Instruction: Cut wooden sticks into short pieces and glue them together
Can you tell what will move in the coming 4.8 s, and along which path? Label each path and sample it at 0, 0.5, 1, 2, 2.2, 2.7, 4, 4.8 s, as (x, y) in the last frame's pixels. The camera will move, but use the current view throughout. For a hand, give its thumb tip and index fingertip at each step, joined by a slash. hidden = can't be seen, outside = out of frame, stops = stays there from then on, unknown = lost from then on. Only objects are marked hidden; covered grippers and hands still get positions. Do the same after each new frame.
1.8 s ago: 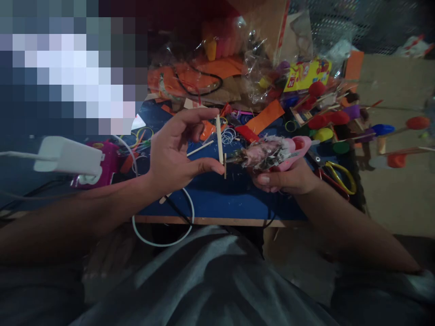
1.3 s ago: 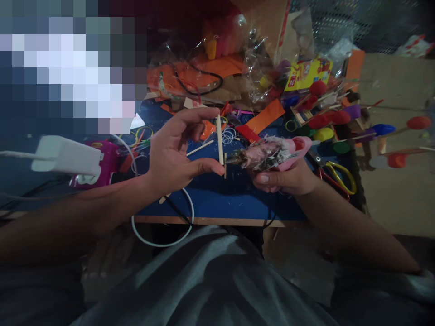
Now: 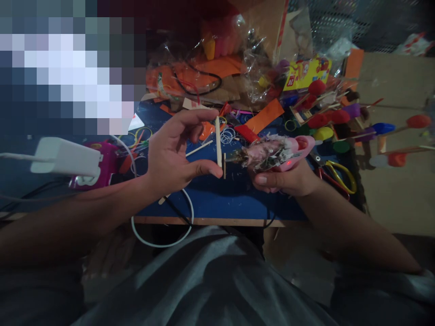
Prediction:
pink hot glue gun: (275, 153) (277, 141) (280, 144) (278, 137) (282, 130) (279, 131) (270, 156) (269, 156)
short flat wooden stick: (218, 141) (217, 139) (218, 139) (212, 126) (212, 127) (214, 129) (217, 142) (218, 143)
left hand: (213, 189)/(212, 112) (216, 182)/(211, 110) (215, 176)/(212, 114) (215, 156)/(207, 108) (218, 156)/(209, 110) (216, 161)/(209, 107) (213, 189)/(211, 110) (215, 191)/(213, 117)
right hand: (250, 181)/(244, 166) (261, 172)/(262, 161) (252, 169)/(265, 163) (249, 170)/(261, 162) (253, 163)/(259, 157) (252, 165)/(258, 159) (248, 184)/(256, 182) (249, 183)/(250, 180)

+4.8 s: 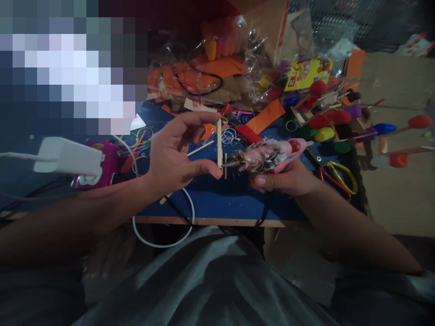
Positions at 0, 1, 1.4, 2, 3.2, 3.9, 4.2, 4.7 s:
left hand: (217, 191)/(214, 117) (206, 198)/(213, 118) (218, 190)/(217, 120) (216, 193)/(217, 120) (215, 194)/(217, 121) (214, 195)/(218, 122) (216, 192)/(218, 125) (217, 195)/(219, 123)
right hand: (250, 183)/(251, 180) (250, 185)/(255, 180) (248, 189)/(259, 182) (243, 189)/(246, 174) (241, 189)/(242, 174) (239, 187)/(240, 175) (240, 186)/(236, 173) (240, 185)/(234, 173)

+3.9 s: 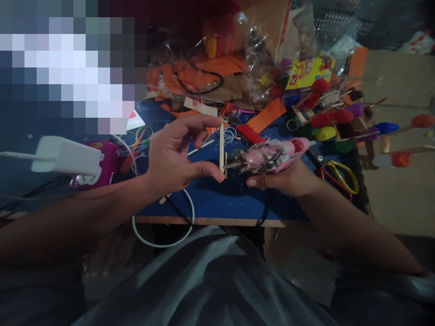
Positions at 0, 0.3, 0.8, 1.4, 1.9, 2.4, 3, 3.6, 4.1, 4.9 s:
left hand: (214, 196)/(219, 121) (216, 192)/(218, 124) (218, 195)/(219, 122) (218, 198)/(222, 124) (220, 193)/(222, 125) (218, 197)/(224, 121) stops

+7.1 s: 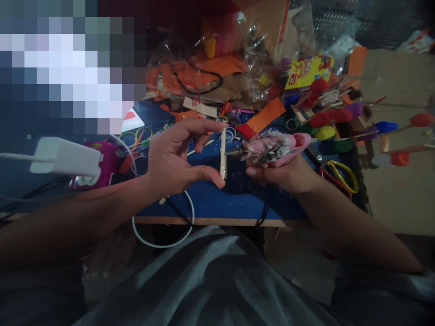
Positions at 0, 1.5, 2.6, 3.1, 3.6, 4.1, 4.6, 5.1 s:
pink hot glue gun: (273, 149) (274, 145) (276, 144) (276, 144) (277, 142) (277, 141) stops
right hand: (239, 176)/(260, 175) (242, 174)/(258, 164) (245, 169)/(260, 162) (246, 169)/(261, 158) (245, 169)/(260, 159) (243, 170)/(259, 153) (243, 165)/(262, 157) (244, 164)/(259, 154)

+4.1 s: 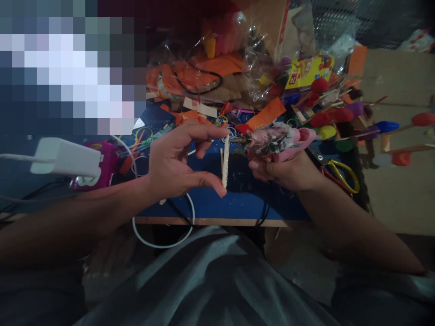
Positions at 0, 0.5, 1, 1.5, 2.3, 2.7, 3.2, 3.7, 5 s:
pink hot glue gun: (277, 141) (277, 140) (278, 138) (278, 140) (277, 145) (276, 148) (275, 151) (274, 155) (269, 158)
short flat wooden stick: (226, 161) (226, 162) (226, 161) (226, 161) (225, 157) (224, 155) (224, 154) (223, 153) (219, 149)
left hand: (214, 203)/(221, 133) (217, 197)/(222, 132) (213, 203)/(221, 131) (216, 199)/(220, 133) (220, 199)/(223, 128) (222, 198)/(225, 127) (223, 194)/(223, 124) (223, 198)/(226, 125) (223, 192)/(218, 120)
right hand: (244, 170)/(259, 153) (244, 165)/(262, 157) (244, 163)/(259, 154) (245, 166)/(262, 155) (245, 172)/(261, 168) (244, 173)/(262, 175) (243, 177)/(254, 175) (244, 180)/(246, 177) (236, 189)/(251, 183)

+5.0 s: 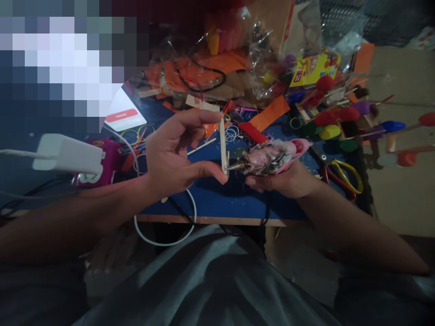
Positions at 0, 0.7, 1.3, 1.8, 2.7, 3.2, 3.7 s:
pink hot glue gun: (273, 157) (267, 158) (267, 157) (273, 149) (236, 148) (274, 128) (304, 134)
short flat wooden stick: (223, 146) (220, 144) (218, 141) (221, 144) (211, 134) (219, 144) (233, 154)
short flat wooden stick: hidden hidden hidden hidden (224, 161) (237, 147) (242, 155)
left hand: (227, 190)/(223, 117) (217, 199)/(213, 112) (216, 200)/(211, 111) (223, 193)/(221, 111) (206, 189)/(193, 99) (208, 201)/(206, 111) (235, 185)/(228, 130)
right hand: (239, 188)/(254, 181) (237, 196)/(251, 184) (239, 191)/(252, 183) (245, 185)/(263, 177) (223, 175)/(231, 156) (230, 168)/(245, 145) (237, 180)/(261, 179)

